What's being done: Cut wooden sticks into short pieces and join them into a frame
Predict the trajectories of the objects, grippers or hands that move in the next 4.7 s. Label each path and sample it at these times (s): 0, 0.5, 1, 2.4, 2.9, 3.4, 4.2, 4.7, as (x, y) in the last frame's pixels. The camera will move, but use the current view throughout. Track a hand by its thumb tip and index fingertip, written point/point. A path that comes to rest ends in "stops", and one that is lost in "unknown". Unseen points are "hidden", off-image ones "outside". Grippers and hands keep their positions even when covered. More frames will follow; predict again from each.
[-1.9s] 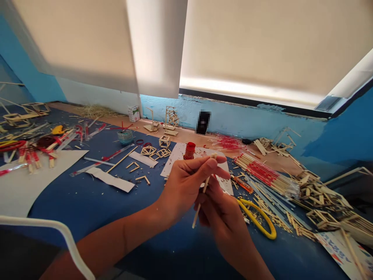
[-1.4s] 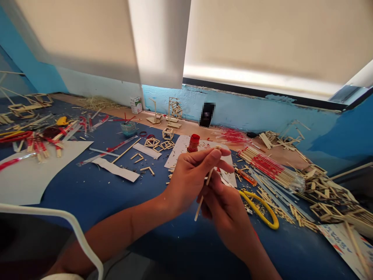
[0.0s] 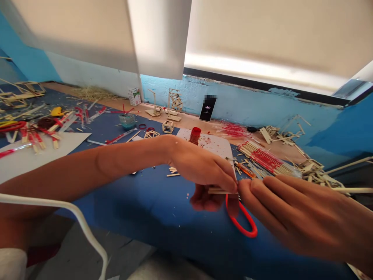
scissors with red and yellow handles: (236, 204) (236, 204) (236, 204) (301, 205) (257, 209) (246, 208) (250, 207) (237, 192)
long wooden stick: (303, 188) (291, 186) (286, 187) (285, 155) (308, 165) (302, 177) (265, 111) (259, 166)
short wooden stick: (221, 192) (224, 195) (224, 198) (222, 166) hidden hidden hidden hidden
left hand: (238, 191)/(267, 181) (254, 210)/(242, 210) (245, 197)/(249, 235) (212, 176)/(210, 186) (214, 158)/(218, 170) (227, 173)/(221, 174) (203, 135)/(204, 141) (217, 168)/(207, 175)
right hand: (255, 202)/(241, 197) (259, 205)/(237, 193) (258, 204)/(236, 191) (274, 200)/(263, 207) (242, 241)/(240, 198) (226, 233)/(229, 189) (234, 205)/(233, 200) (237, 193)/(246, 192)

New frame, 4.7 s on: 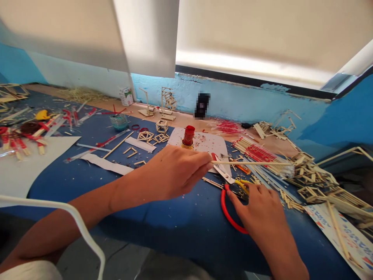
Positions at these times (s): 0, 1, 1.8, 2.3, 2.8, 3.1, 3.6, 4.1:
long wooden stick: (251, 163) (231, 186) (217, 185) (217, 189) (213, 174) (228, 156) (224, 155) (225, 150)
short wooden stick: hidden hidden hidden hidden hidden (194, 160) (158, 141) hidden
left hand: (209, 167)/(200, 175) (207, 174)/(201, 178) (203, 185)/(198, 190) (203, 191)/(200, 195) (205, 175)/(200, 183) (198, 164)/(199, 171) (164, 146)/(163, 155) (186, 174)/(183, 166)
right hand: (233, 190)/(241, 189) (222, 178)/(216, 175) (215, 186)/(213, 192) (213, 189)/(211, 195) (211, 175)/(209, 180) (221, 155)/(218, 158) (215, 167)/(216, 160) (227, 182)/(235, 186)

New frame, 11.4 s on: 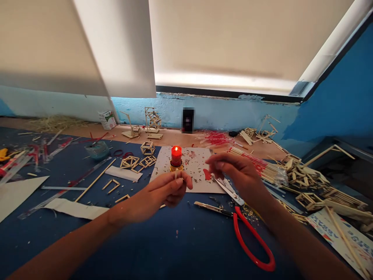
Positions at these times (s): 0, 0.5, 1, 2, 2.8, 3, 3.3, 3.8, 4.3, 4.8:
short wooden stick: (177, 176) (182, 189) (190, 194) (195, 195) stops
short wooden stick: hidden hidden hidden (173, 192) (171, 177) (170, 176) (170, 176) (170, 176) (170, 176) (167, 191)
translucent glue stick with burnt tip: hidden hidden hidden hidden (186, 152) (185, 150) (185, 150) (185, 149) (188, 147) (185, 170)
left hand: (185, 177)/(188, 188) (189, 195)/(189, 211) (160, 174)/(156, 181) (172, 192)/(170, 195) (172, 177)/(172, 184) (172, 174)/(172, 182) (172, 173)/(173, 183) (173, 174)/(173, 184) (174, 174)/(172, 186) (172, 182)/(169, 192)
right hand: (215, 167)/(207, 166) (188, 196)/(186, 191) (201, 193)/(197, 194) (198, 164)/(198, 161) (186, 149)/(187, 150) (186, 149)/(187, 149) (187, 150)/(187, 149) (186, 150)/(187, 151) (187, 147)/(189, 149) (186, 172)/(188, 169)

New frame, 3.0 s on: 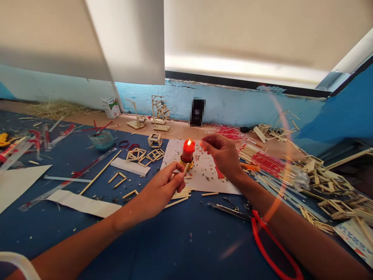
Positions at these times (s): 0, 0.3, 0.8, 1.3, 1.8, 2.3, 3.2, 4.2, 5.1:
short wooden stick: (184, 173) (184, 173) (185, 173) (185, 173) (186, 192) (188, 195) (188, 200) stops
translucent glue stick with burnt tip: (200, 145) (200, 144) (200, 143) (204, 142) (208, 169) (203, 175) stops
left hand: (187, 171)/(185, 179) (188, 170)/(187, 180) (189, 172)/(187, 182) (190, 172)/(186, 184) (193, 183)/(187, 193) (196, 186)/(189, 197) (196, 188)/(191, 199) stops
right hand: (201, 143)/(201, 144) (201, 144)/(202, 143) (201, 144)/(201, 145) (204, 141)/(205, 143) (210, 172)/(210, 168) (208, 176)/(211, 174) (206, 181)/(214, 179) (203, 178)/(209, 175) (205, 174)/(204, 178)

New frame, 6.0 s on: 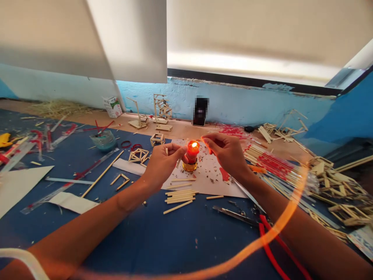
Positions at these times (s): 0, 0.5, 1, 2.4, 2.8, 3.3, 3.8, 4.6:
short wooden stick: (178, 161) (185, 158) (184, 158) (181, 174) (182, 173) (183, 173) (182, 167) (189, 154)
short wooden stick: (167, 151) (167, 154) (167, 156) (163, 175) (164, 174) (164, 174) (163, 170) (171, 158)
translucent glue stick with burnt tip: (203, 142) (203, 142) (204, 143) (194, 156) (194, 157) (193, 158) (197, 156) (216, 149)
left hand: (192, 147)/(188, 159) (191, 150)/(187, 159) (187, 153)/(185, 161) (186, 164)/(182, 178) (188, 165)/(183, 179) (191, 165)/(183, 178) (189, 159)/(187, 169) (194, 152)/(192, 160)
right hand: (205, 140)/(202, 140) (206, 143)/(206, 143) (205, 142)/(205, 143) (199, 157)/(199, 155) (196, 161)/(200, 158) (195, 166)/(197, 162) (200, 156)/(199, 155) (216, 149)/(215, 151)

